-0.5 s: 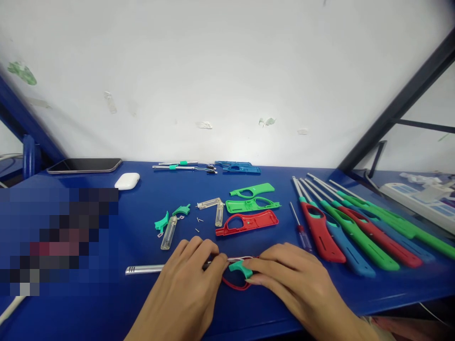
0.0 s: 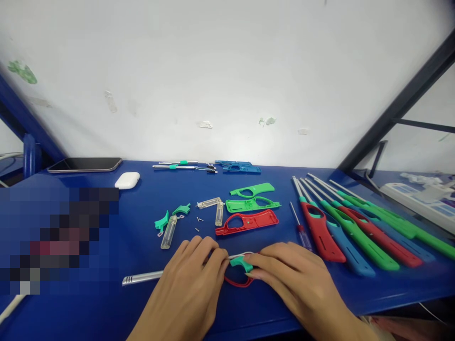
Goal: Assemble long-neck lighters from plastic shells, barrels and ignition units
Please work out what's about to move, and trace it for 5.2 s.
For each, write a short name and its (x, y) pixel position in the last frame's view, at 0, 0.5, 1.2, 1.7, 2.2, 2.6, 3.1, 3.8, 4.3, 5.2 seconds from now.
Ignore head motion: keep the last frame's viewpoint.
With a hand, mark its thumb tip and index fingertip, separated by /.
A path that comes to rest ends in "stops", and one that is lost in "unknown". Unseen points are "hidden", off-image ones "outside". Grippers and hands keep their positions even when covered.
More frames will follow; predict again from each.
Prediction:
silver metal lighter barrel: (153, 276) (149, 284) stops
red lighter shell half with green trigger and wiring: (244, 268) (243, 267) (244, 267) (245, 267) (247, 267) (250, 266) (252, 263) (252, 265) (250, 266) (249, 269)
left hand: (216, 261)/(225, 271) (219, 257)/(227, 267) (222, 254)/(227, 264) (210, 256)/(228, 261) (209, 269)/(241, 263) (236, 262)/(247, 263) (237, 265)/(250, 261) (242, 267)/(250, 264) (240, 263)/(244, 278) (233, 267)/(247, 276)
right hand: (257, 272)/(247, 262) (253, 269)/(244, 261) (257, 272)/(243, 262) (264, 266)/(259, 266) (262, 270)/(258, 274) (260, 267)/(258, 275) (261, 259)/(261, 267) (258, 261)/(262, 269) (259, 268)/(260, 275) (267, 280)/(253, 275)

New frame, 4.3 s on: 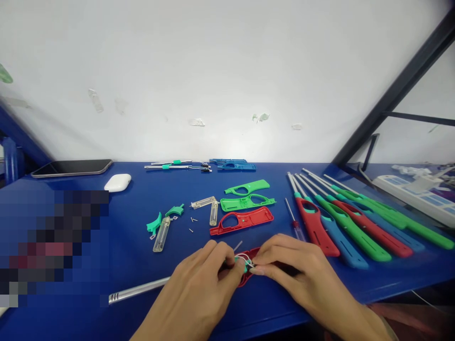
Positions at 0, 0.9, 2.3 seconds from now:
left hand: (234, 263)/(239, 277) (227, 267)/(241, 275) (202, 264)/(213, 267)
right hand: (254, 267)/(254, 274) (262, 278)/(248, 274) (251, 285)/(236, 249)

